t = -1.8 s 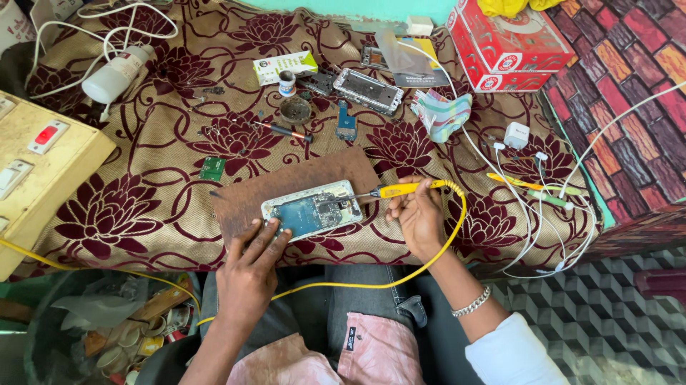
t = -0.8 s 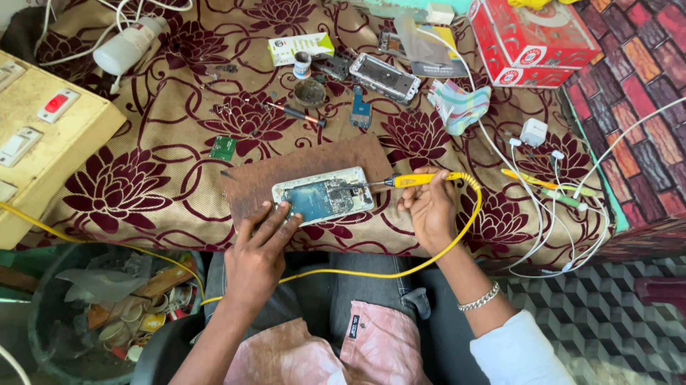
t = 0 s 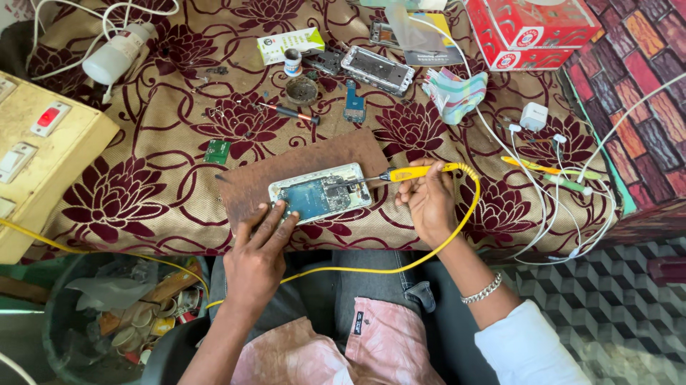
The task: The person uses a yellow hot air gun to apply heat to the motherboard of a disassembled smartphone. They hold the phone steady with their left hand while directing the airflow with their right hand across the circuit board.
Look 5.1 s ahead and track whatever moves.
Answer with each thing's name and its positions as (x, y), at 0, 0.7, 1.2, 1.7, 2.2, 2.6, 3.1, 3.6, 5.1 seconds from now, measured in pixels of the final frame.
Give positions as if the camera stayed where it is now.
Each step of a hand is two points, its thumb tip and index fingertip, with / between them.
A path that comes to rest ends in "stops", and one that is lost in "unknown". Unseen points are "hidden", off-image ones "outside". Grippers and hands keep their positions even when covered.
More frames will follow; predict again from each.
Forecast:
left hand: (275, 240)/(296, 212) (274, 237)/(293, 211) (274, 236)/(293, 208) (282, 228)/(285, 210) (277, 233)/(287, 212) stops
right hand: (442, 161)/(414, 166) (439, 161)/(411, 163) (440, 159)/(411, 163) (435, 163)/(409, 167) (436, 164)/(412, 166) (436, 163)/(409, 169) (419, 167)/(398, 176) (430, 166)/(407, 173) (422, 167)/(404, 175)

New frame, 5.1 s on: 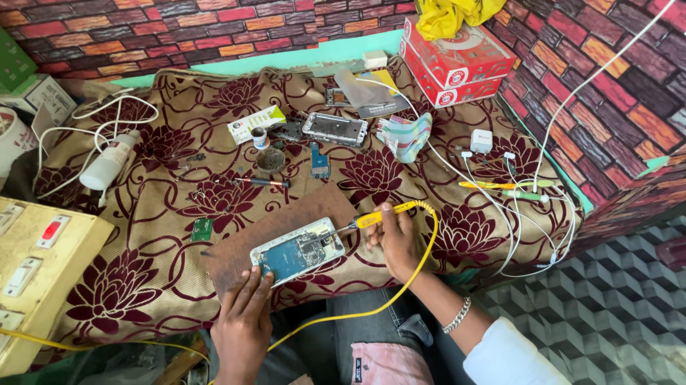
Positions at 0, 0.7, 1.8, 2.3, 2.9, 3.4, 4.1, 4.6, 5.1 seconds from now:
left hand: (264, 295)/(268, 273) (264, 296)/(268, 274) (264, 295)/(266, 276) (264, 292)/(267, 274) (270, 295)/(265, 276) (208, 312)/(173, 306) (256, 294)/(240, 273) (259, 296)/(251, 278) (267, 300)/(251, 278)

